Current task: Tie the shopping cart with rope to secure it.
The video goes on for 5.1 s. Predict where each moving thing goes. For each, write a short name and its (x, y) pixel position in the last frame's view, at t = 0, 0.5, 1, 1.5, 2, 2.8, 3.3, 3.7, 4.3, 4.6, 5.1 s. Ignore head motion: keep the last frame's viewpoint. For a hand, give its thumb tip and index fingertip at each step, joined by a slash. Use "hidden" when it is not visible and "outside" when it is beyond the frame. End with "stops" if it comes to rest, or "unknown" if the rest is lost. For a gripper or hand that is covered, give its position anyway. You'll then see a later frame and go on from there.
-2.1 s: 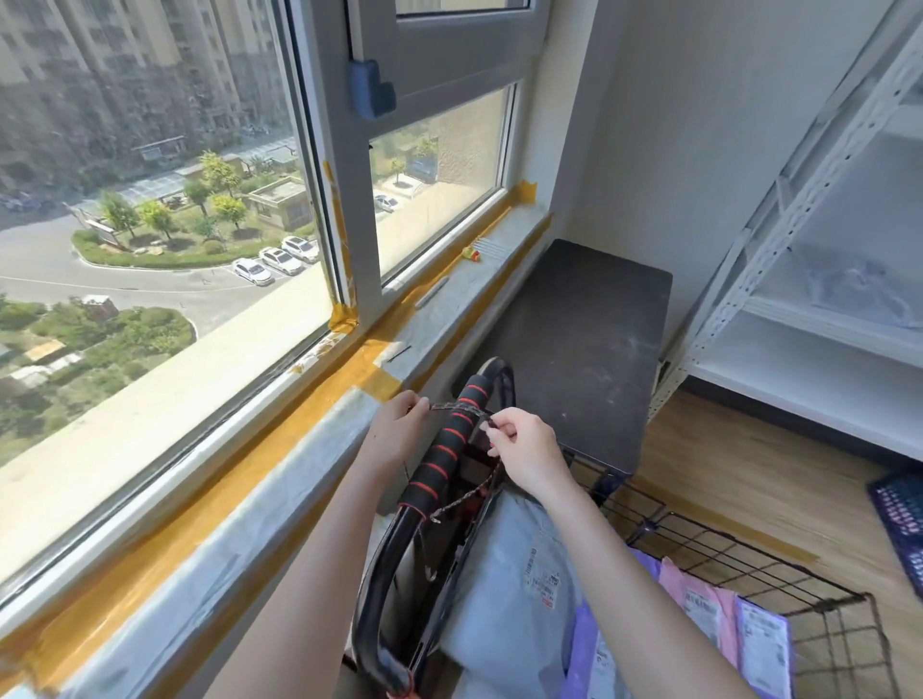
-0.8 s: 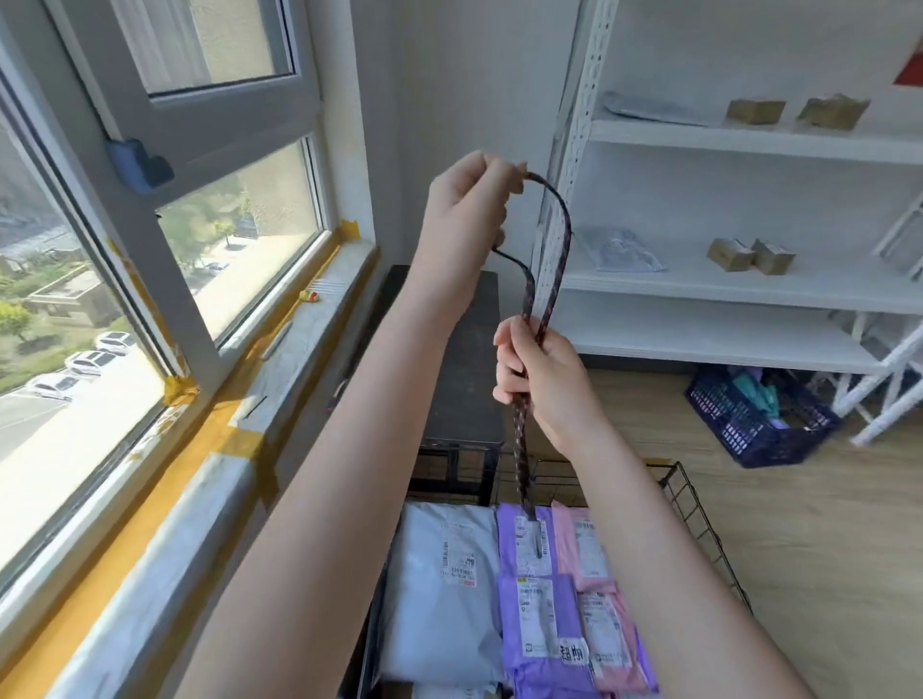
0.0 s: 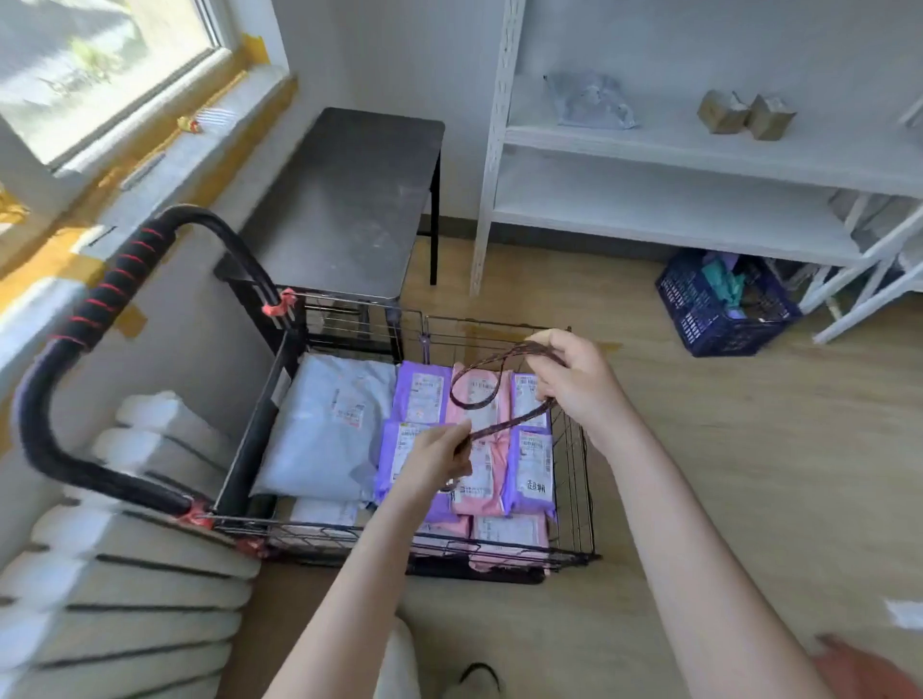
dark red-flecked bungee rope with metal hooks: (505, 378) (461, 387) (487, 348) (526, 358) (570, 440) (667, 322) (615, 252) (566, 263) (481, 309) (460, 331) (444, 327)
left hand: (467, 425)/(455, 455) (419, 381)/(416, 402) (432, 362)/(440, 364) (478, 404)/(482, 391) (544, 513)/(538, 513) (658, 321)/(632, 330) (591, 261)/(591, 257) (529, 237)/(537, 262) (424, 320)/(445, 312) (418, 322)/(435, 320) (464, 306)/(448, 314)
right hand: (529, 356)/(516, 354) (478, 361)/(472, 372) (504, 300)/(496, 311) (522, 294)/(546, 313) (540, 368)/(525, 379) (657, 339)/(655, 326) (599, 227)/(606, 240) (536, 255)/(554, 259) (463, 274)/(468, 279) (451, 283)/(451, 291) (445, 308)/(448, 316)

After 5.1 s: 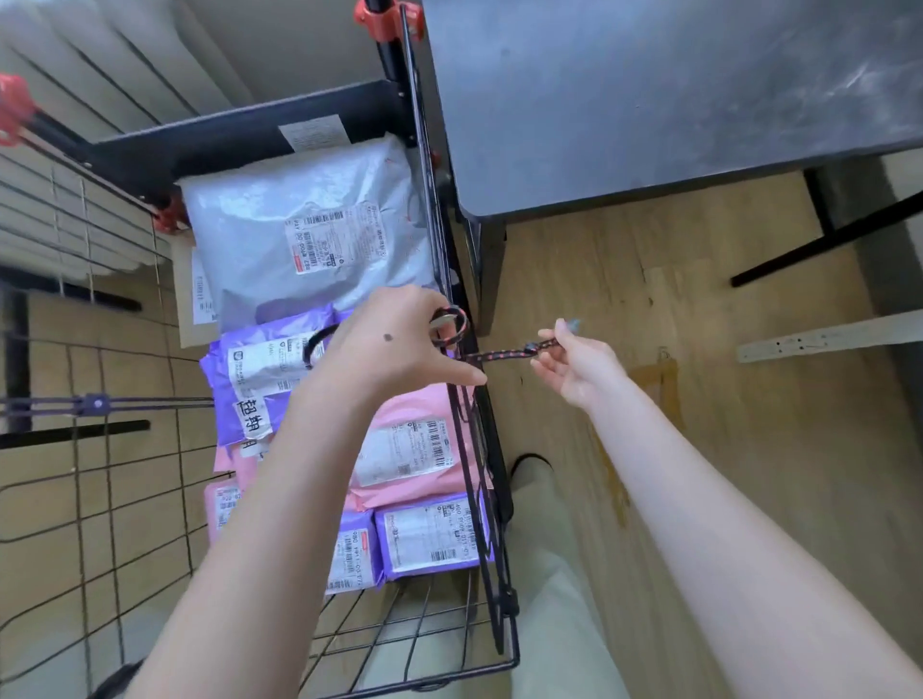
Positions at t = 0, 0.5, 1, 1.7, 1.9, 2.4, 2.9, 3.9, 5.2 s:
dark red-flecked bungee rope with metal hooks: (461, 343) (507, 301) (503, 307) (412, 287) (403, 290) (358, 293) (284, 327) outside (49, 484)
left hand: (484, 373)/(425, 345) (518, 292)/(491, 284) (492, 292)/(490, 286) (417, 284)/(425, 286) (407, 290)/(415, 290) (385, 299)/(372, 291) (303, 318)/(269, 326) outside outside
right hand: (553, 325)/(536, 338) (494, 355)/(515, 352) (476, 369)/(496, 373) (464, 358)/(475, 366) (482, 349)/(473, 351) (395, 328)/(382, 309) (361, 347)/(368, 357) outside/(21, 404) outside/(22, 501)

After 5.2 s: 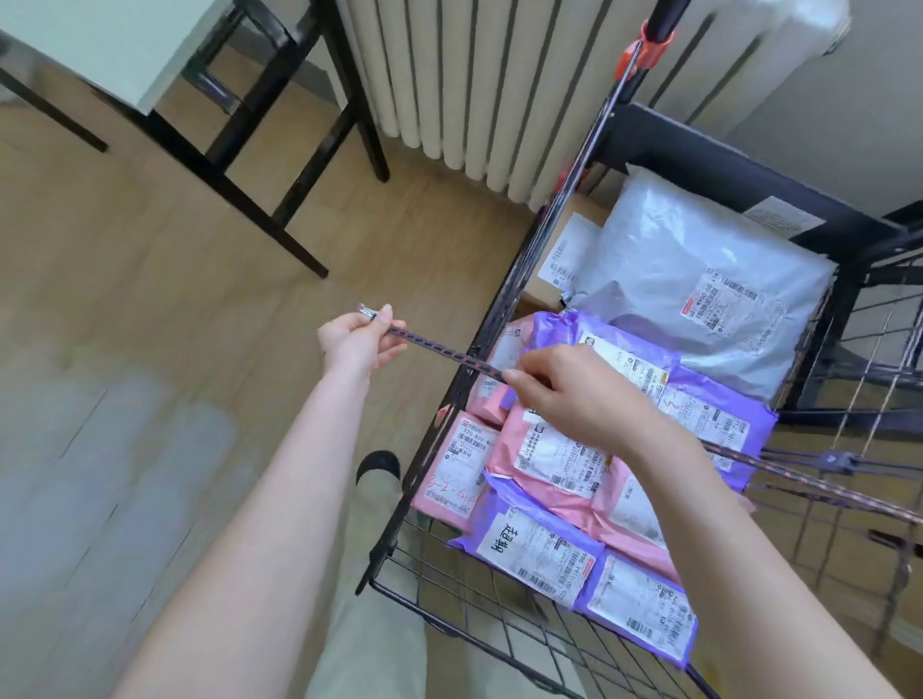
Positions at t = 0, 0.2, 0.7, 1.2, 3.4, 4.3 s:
dark red-flecked bungee rope with metal hooks: (493, 372) (486, 353) (486, 308) (440, 299) (501, 340) (679, 399)
left hand: (390, 312)/(386, 319) (407, 300)/(402, 305) (362, 243)/(377, 257) (398, 310)/(403, 297) (488, 351)/(478, 364) (437, 341)/(451, 349)
right hand: (504, 369)/(544, 402) (495, 352)/(520, 385) (503, 300)/(498, 312) (449, 297)/(446, 301) (481, 336)/(482, 336) (452, 326)/(452, 314)

